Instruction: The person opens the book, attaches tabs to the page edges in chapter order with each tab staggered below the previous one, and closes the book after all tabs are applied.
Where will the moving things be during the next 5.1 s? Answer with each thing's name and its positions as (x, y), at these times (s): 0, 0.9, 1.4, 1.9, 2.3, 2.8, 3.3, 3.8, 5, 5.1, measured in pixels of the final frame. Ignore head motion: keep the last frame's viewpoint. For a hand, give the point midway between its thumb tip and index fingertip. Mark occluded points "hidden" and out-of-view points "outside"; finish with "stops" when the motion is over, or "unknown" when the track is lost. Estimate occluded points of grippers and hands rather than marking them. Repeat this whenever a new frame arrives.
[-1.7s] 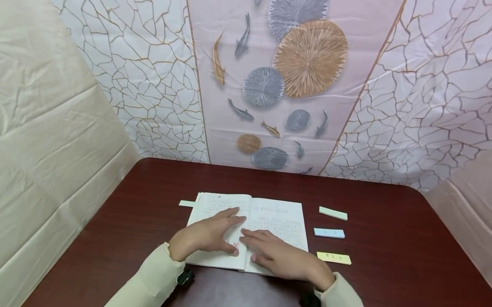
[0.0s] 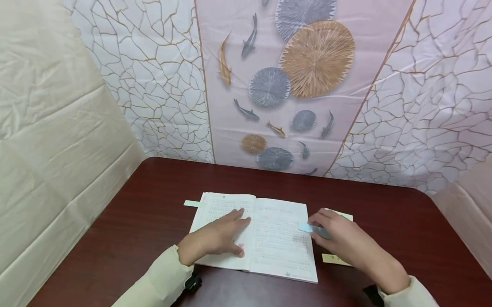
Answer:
blue sticky tab pad: (315, 229) (273, 245) (277, 245) (276, 245) (274, 244) (271, 246) (271, 248) stops
single blue sticky tab: hidden hidden hidden hidden hidden (272, 244) (272, 246) (299, 233) (313, 231) (313, 231)
left hand: (252, 234) (262, 248) (264, 256) (265, 256) (267, 252) (266, 247) (260, 246) stops
right hand: (313, 230) (277, 247) (284, 245) (285, 245) (276, 243) (277, 244) (277, 245) (298, 233) (316, 231) (316, 231)

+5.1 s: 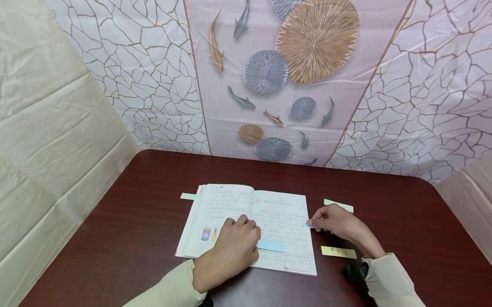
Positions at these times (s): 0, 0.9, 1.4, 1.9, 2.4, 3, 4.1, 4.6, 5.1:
blue sticky tab pad: (271, 246) (270, 246) (269, 246) (270, 244) (272, 247) (336, 220) (344, 228) stops
left hand: (257, 243) (257, 243) (257, 243) (262, 242) (267, 243) (268, 258) (268, 240) (242, 184) (230, 196)
right hand: (315, 225) (312, 225) (313, 221) (278, 240) (278, 246) (338, 221) (293, 226) (257, 220) (238, 238)

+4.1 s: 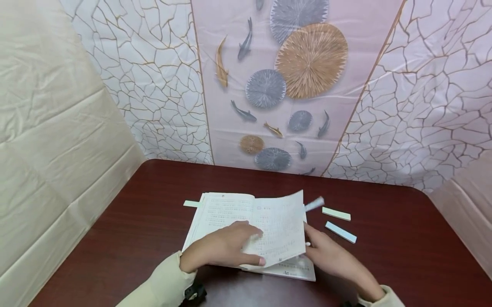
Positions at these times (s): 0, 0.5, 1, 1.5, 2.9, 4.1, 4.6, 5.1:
left hand: (268, 244) (244, 189) (232, 200) (246, 229) unknown
right hand: (292, 230) (258, 223) (239, 240) (241, 245) (294, 219) (247, 236) (248, 244) (249, 244)

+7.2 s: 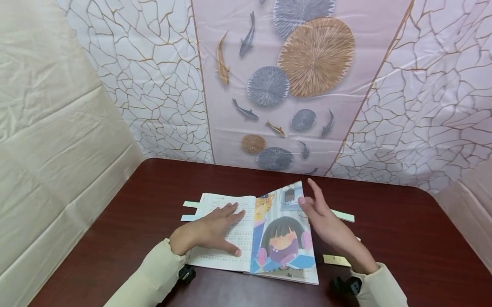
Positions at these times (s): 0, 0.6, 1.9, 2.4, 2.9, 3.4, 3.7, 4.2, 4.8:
left hand: (248, 230) (241, 210) (248, 228) (248, 230) (248, 231) (248, 230) (248, 230) (248, 230) (242, 221)
right hand: (305, 190) (259, 228) (253, 248) (272, 222) (301, 221) (300, 223) (299, 220) (312, 190) (260, 233)

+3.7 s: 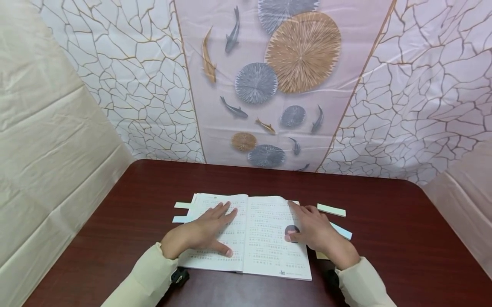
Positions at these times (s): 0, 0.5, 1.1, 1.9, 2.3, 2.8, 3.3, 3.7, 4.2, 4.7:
left hand: (240, 230) (240, 229) (234, 221) (224, 190) (237, 220) (242, 229) stops
right hand: (291, 217) (303, 187) (251, 232) (243, 246) (246, 244) (247, 247) (246, 248) (250, 244) (322, 250) (329, 255)

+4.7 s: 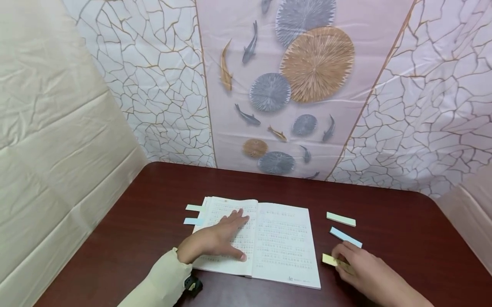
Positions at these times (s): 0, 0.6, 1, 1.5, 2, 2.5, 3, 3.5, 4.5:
yellow sticky tab pad: (338, 263) (273, 259) stops
single yellow sticky tab: hidden hidden hidden hidden hidden (273, 256) (272, 256) (274, 255) (302, 243)
right hand: (339, 263) (276, 260) (274, 261) (283, 261) (287, 259) (272, 259) (274, 258) (274, 257) (304, 243)

